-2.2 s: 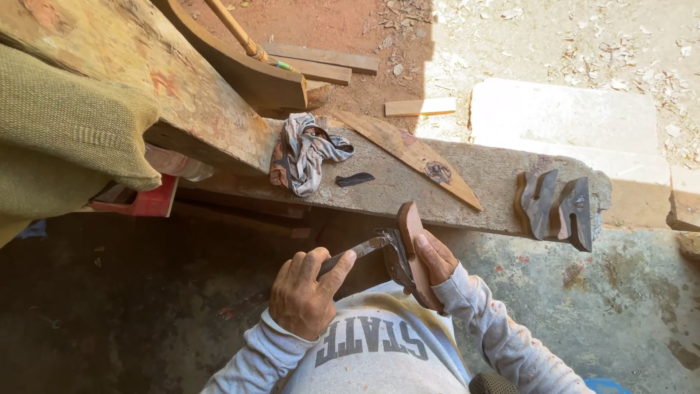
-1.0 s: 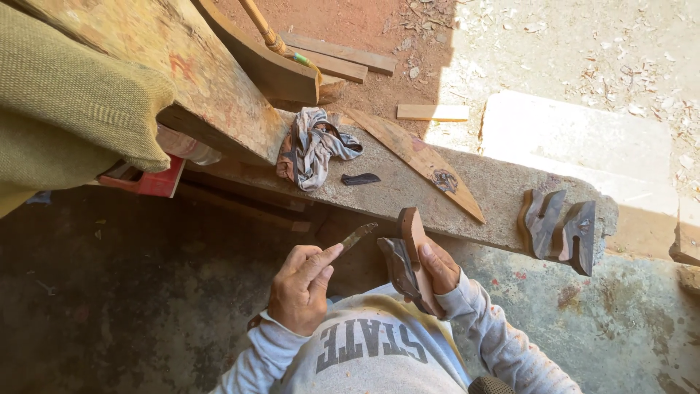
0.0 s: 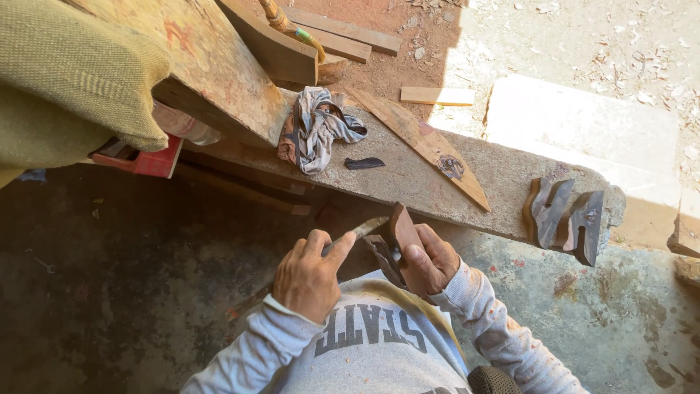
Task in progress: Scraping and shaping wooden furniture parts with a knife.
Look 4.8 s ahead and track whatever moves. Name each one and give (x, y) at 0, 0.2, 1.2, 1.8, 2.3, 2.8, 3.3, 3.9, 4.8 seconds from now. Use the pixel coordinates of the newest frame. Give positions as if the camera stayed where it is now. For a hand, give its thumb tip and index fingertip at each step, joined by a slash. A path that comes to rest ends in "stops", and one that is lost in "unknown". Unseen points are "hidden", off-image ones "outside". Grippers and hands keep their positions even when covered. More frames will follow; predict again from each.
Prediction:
flat metal scraper blade: (323, 257) (304, 252) (327, 257) (337, 262) (325, 234) (371, 220) (414, 170) (426, 177) (362, 222)
notched wooden furniture part: (404, 252) (407, 245) (420, 241) (415, 235) (410, 249) (471, 232) (488, 197) (479, 206) (461, 226)
left hand: (326, 255)/(349, 232) (318, 241)/(336, 215) (334, 254)/(340, 234) (346, 265)/(355, 250) (342, 237)/(342, 219) (376, 217)/(380, 212) (418, 170)/(415, 171) (426, 178)/(424, 179) (393, 224)/(410, 211)
right hand: (411, 249)/(401, 240) (412, 242)/(401, 235) (421, 241)/(420, 227) (413, 242)/(422, 223) (415, 246)/(404, 239) (479, 218)/(473, 216) (499, 187)/(495, 183) (492, 194)/(486, 190) (469, 221)/(462, 213)

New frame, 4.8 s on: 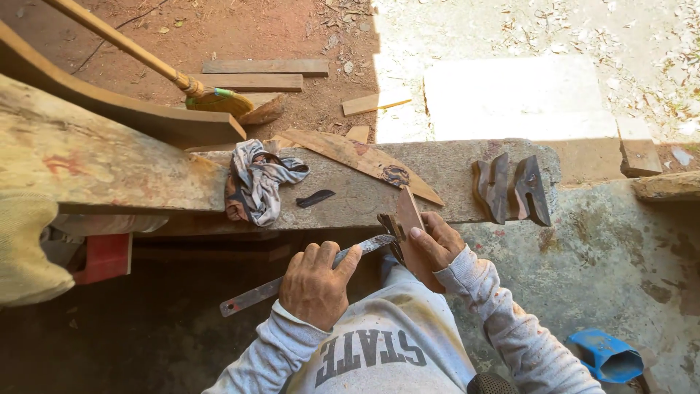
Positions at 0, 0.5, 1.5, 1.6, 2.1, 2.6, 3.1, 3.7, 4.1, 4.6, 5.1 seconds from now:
flat metal scraper blade: (312, 273) (298, 287) (297, 281) (287, 284) (312, 286) (324, 296) (334, 294) (343, 302) (347, 292) (331, 286) (331, 281)
notched wooden furniture part: (412, 239) (395, 245) (385, 245) (383, 247) (399, 251) (400, 255) (402, 251) (402, 248) (403, 248) (403, 262) (400, 266)
left hand: (343, 264)/(355, 246) (324, 276)/(343, 257) (324, 262)/(338, 245) (318, 258)/(330, 241) (328, 285)/(336, 266) (339, 297)/(346, 279) (342, 306)/(351, 280) (345, 312)/(356, 287) (348, 306)/(358, 281) (333, 293)/(351, 269) (338, 286)/(345, 262)
right hand: (417, 233)/(411, 225) (397, 242)/(399, 228) (383, 251)/(385, 231) (381, 255)/(384, 234) (406, 243)/(393, 231) (408, 243)/(396, 231) (412, 244)/(406, 227) (412, 243)/(411, 225) (409, 249)/(413, 226) (408, 257)/(405, 235) (407, 263)/(400, 241)

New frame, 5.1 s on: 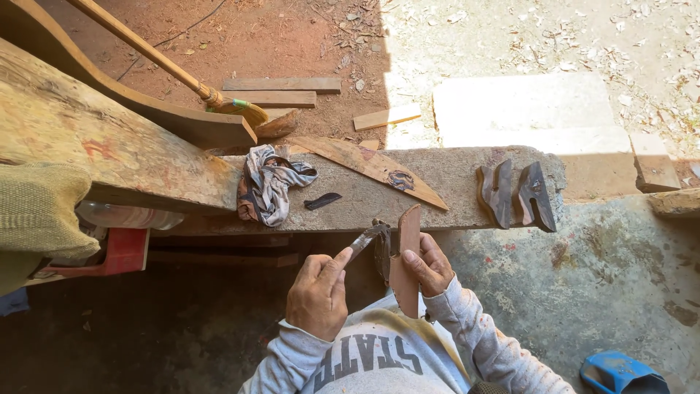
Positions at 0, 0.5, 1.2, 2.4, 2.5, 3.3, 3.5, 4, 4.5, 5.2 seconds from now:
flat metal scraper blade: (334, 268) (339, 277) (336, 274) (307, 299) (312, 297) (328, 290) (331, 287) (336, 289) (322, 310) (333, 294)
notched wooden furniture part: (402, 260) (401, 262) (404, 264) (400, 261) (402, 261) (416, 271) (412, 269) (407, 270) (404, 273) (409, 270)
left hand: (340, 274)/(348, 250) (347, 282)/(355, 258) (342, 283)/(351, 258) (327, 291)/(341, 269) (331, 290)/(345, 268) (339, 291)/(350, 268) (342, 287)/(351, 265) (347, 290)/(356, 266) (340, 299)/(357, 280) (345, 294)/(360, 276)
right hand: (408, 256)/(403, 236) (406, 259)/(402, 238) (406, 259)/(402, 239) (404, 272)/(405, 240) (405, 273)/(406, 240) (425, 262)/(409, 253) (421, 261)/(407, 248) (414, 259)/(402, 253) (409, 262)/(401, 249) (418, 254)/(403, 257)

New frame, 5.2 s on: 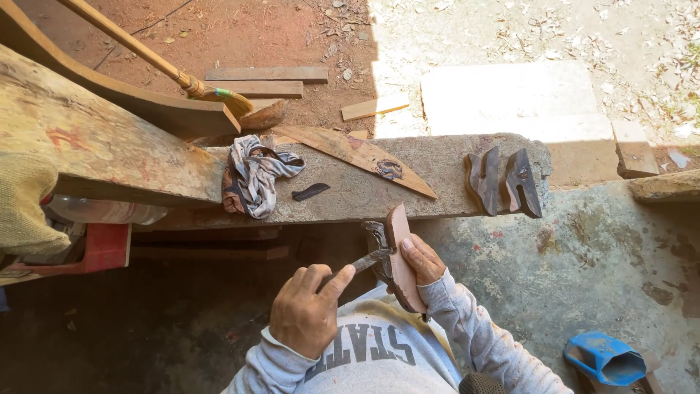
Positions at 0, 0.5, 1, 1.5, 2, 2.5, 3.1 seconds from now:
flat metal scraper blade: (322, 285) (313, 267) (314, 269) (310, 272) (336, 220) (357, 202) (363, 199)
notched wooden furniture part: (398, 259) (394, 258) (392, 258) (390, 261) (437, 236) (436, 212) (431, 210)
left hand: (334, 285)/(349, 266) (325, 269)/(335, 246) (322, 272)/(330, 249) (320, 275)/(331, 251) (343, 223)/(349, 204) (359, 201)/(365, 185) (366, 201)/(372, 184)
right hand: (407, 243)/(392, 246) (403, 241)/(386, 243) (402, 239)/(382, 243) (398, 244)/(379, 247) (437, 227)/(430, 212) (437, 203)/(432, 182) (433, 201)/(427, 185)

